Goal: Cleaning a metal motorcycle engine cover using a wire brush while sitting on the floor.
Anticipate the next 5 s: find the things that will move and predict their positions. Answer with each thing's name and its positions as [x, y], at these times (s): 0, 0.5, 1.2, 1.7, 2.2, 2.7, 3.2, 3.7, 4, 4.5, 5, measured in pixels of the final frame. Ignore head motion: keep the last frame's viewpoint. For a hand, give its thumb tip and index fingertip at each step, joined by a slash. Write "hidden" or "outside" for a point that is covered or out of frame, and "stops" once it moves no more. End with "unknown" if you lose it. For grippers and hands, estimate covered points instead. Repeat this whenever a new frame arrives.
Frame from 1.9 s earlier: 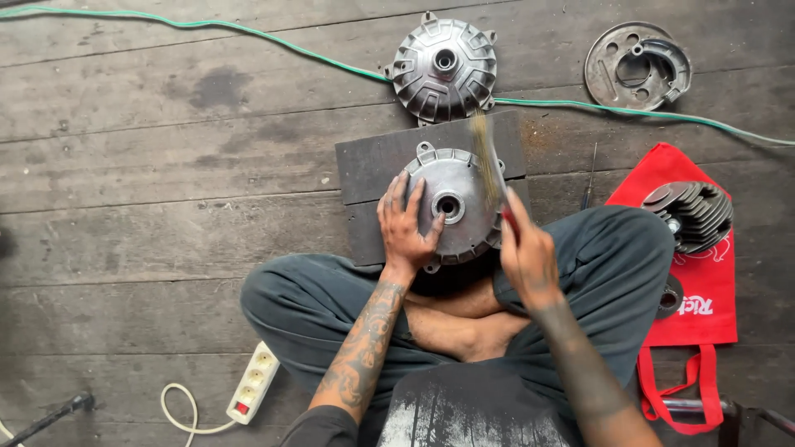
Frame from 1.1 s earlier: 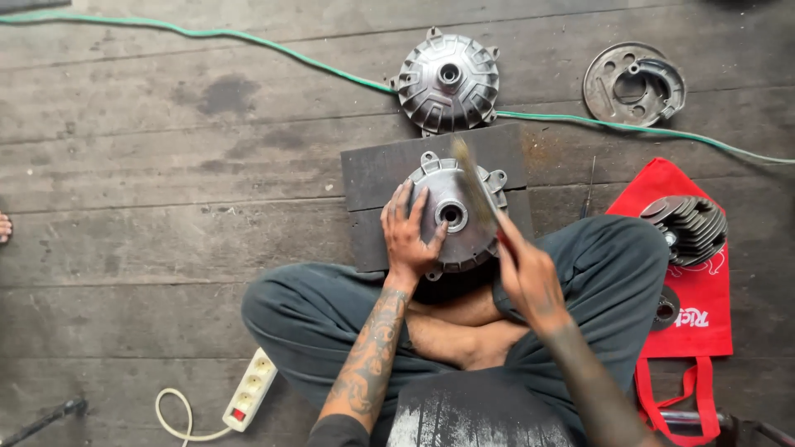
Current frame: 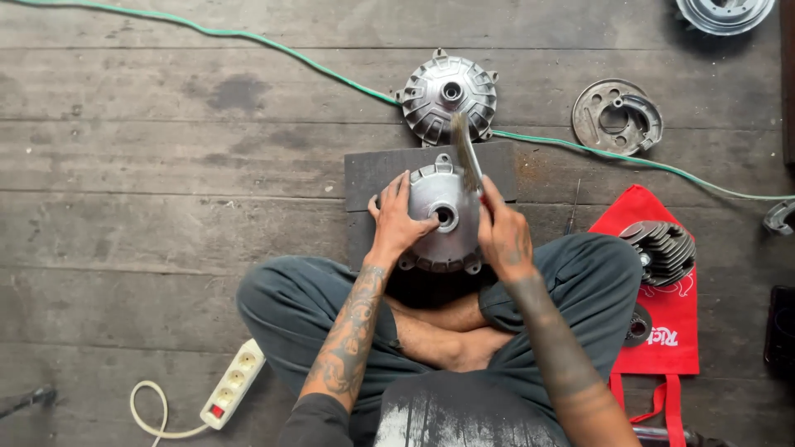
wire brush with red handle: [473, 169] [477, 190] [473, 171] [465, 189] [483, 270] [491, 280] [488, 214] [459, 169] [488, 260] [495, 267] [475, 215]
left hand: [436, 221]/[408, 172] [443, 225]/[406, 182] [436, 225]/[401, 191] stops
right hand: [484, 210]/[481, 176] [487, 231]/[485, 199] [483, 209]/[482, 177] [482, 229]/[477, 198] [494, 313]/[495, 281] [505, 328]/[504, 293] [501, 258]/[499, 221] [473, 211]/[466, 177] [504, 305]/[501, 270] [506, 315]/[510, 280] [486, 256]/[483, 217]

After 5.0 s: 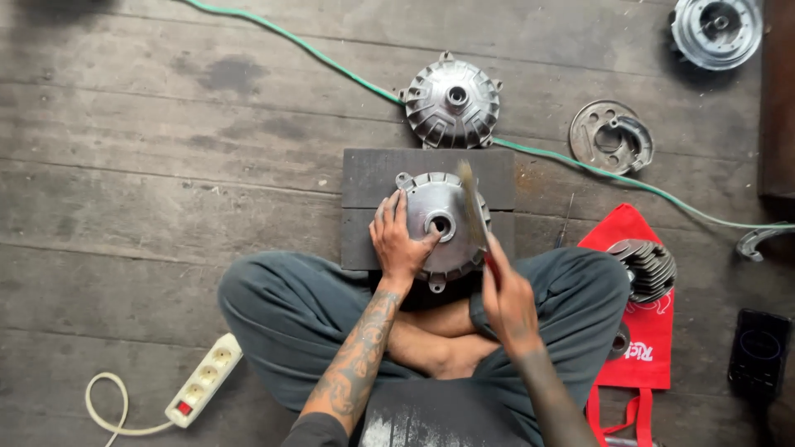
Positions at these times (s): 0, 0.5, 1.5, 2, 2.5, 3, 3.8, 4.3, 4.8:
wire brush with red handle: [478, 223] [453, 183] [477, 241] [480, 282] [477, 254] [459, 196] [489, 284] [494, 268] [480, 206]
left hand: [436, 230]/[405, 192] [435, 229]/[405, 191] [434, 226]/[422, 172] [433, 225]/[390, 193] [433, 228]/[398, 192] [437, 229]/[403, 191] stops
right hand: [486, 266]/[486, 227] [470, 226]/[464, 195] [484, 282]/[484, 246] [494, 330]/[497, 295] [488, 296]/[488, 260] [471, 239]/[468, 206] [496, 333]/[501, 297] [501, 314]/[506, 280] [492, 250]/[490, 217]

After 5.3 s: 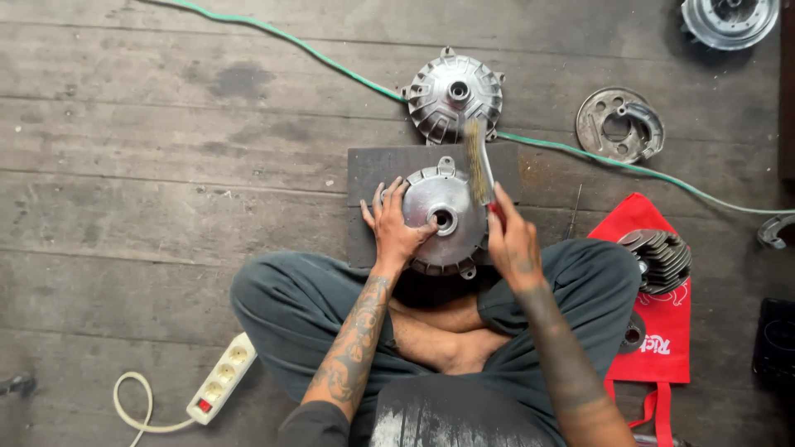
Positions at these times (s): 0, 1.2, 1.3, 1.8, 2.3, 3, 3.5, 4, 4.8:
wire brush with red handle: [484, 176] [487, 179] [491, 128] [519, 275] [491, 123] [472, 152] [509, 284] [459, 112] [455, 125]
right hand: [494, 215]/[495, 184] [496, 213]/[495, 187] [495, 164]/[492, 135] [528, 328]/[530, 292] [495, 161]/[494, 133] [481, 186]/[480, 158] [525, 334]/[525, 299] [471, 155]/[466, 119] [468, 164]/[463, 133]

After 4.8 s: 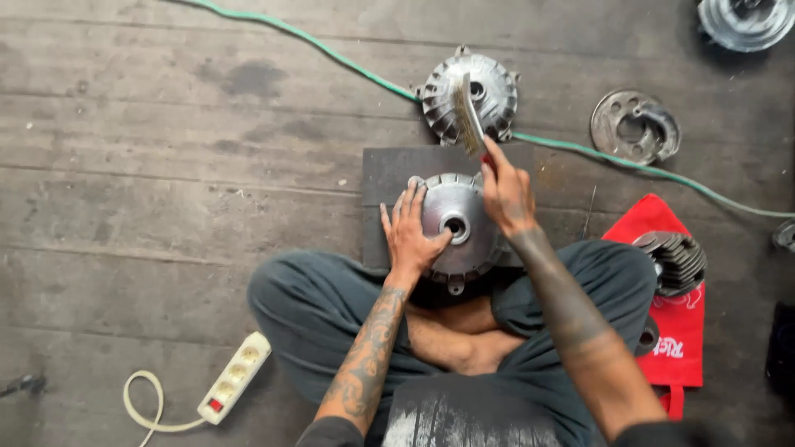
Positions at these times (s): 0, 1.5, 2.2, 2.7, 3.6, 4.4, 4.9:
wire brush with red handle: [476, 128] [490, 147] [482, 183] [526, 296] [506, 291] [497, 272] [497, 216]
left hand: [450, 233]/[425, 187] [449, 236]/[440, 178] [450, 235]/[425, 194] [452, 232]/[413, 184] [446, 236]/[407, 196] [445, 238]/[410, 199] [447, 240]/[423, 194]
right hand: [488, 167]/[484, 136] [500, 176]/[498, 153] [497, 223]/[494, 191] [544, 347]/[542, 312] [524, 337]/[523, 304] [518, 316]/[511, 285] [510, 261]/[508, 226]

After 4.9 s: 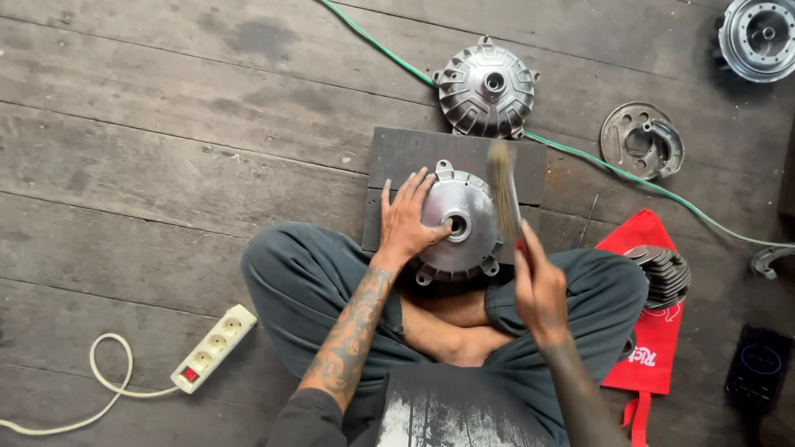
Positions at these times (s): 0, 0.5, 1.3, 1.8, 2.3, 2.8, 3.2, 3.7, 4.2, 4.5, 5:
wire brush with red handle: [511, 209] [475, 151] [471, 150] [507, 264] [510, 226] [477, 154] [505, 283] [498, 182] [471, 185] [494, 190] [475, 163]
left hand: [453, 228]/[434, 178] [449, 229]/[419, 183] [448, 229]/[418, 186] [451, 230]/[427, 179] [450, 231]/[428, 179] [446, 232]/[434, 180] [448, 230]/[439, 180] [446, 232]/[441, 181] [440, 233]/[409, 183] [441, 235]/[417, 180] [442, 234]/[424, 176]
right hand: [519, 255]/[520, 219] [488, 186]/[483, 156] [487, 186]/[481, 156] [522, 311]/[523, 278] [520, 275]/[523, 240] [491, 189]/[486, 157] [523, 334]/[523, 300] [506, 230]/[508, 194] [487, 224]/[484, 194] [504, 233]/[506, 199] [487, 199]/[484, 166]

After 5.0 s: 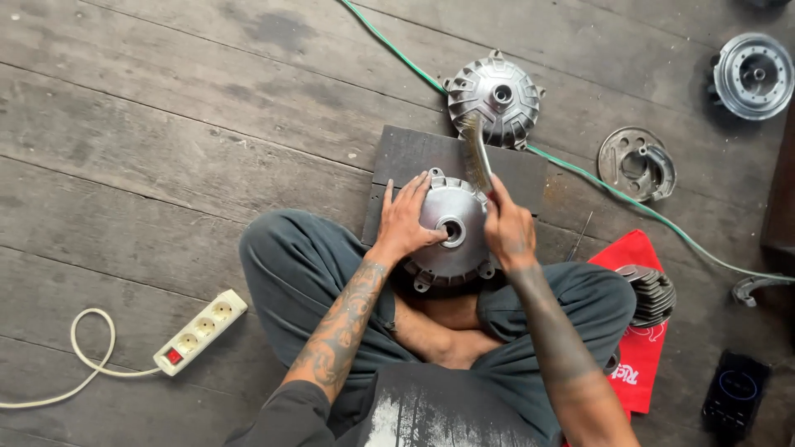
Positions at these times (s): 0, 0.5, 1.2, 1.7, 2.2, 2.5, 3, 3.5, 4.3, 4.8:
wire brush with red handle: [482, 168] [495, 281] [497, 284] [501, 181] [480, 181] [507, 217] [477, 163] [492, 237] [480, 196] [498, 270]
right hand: [491, 203]/[490, 171] [508, 327]/[509, 294] [511, 335]/[514, 300] [506, 222]/[511, 191] [491, 221]/[489, 190] [516, 262]/[519, 230] [489, 201]/[486, 172] [504, 279]/[504, 248] [492, 234]/[491, 203] [516, 315]/[512, 284]

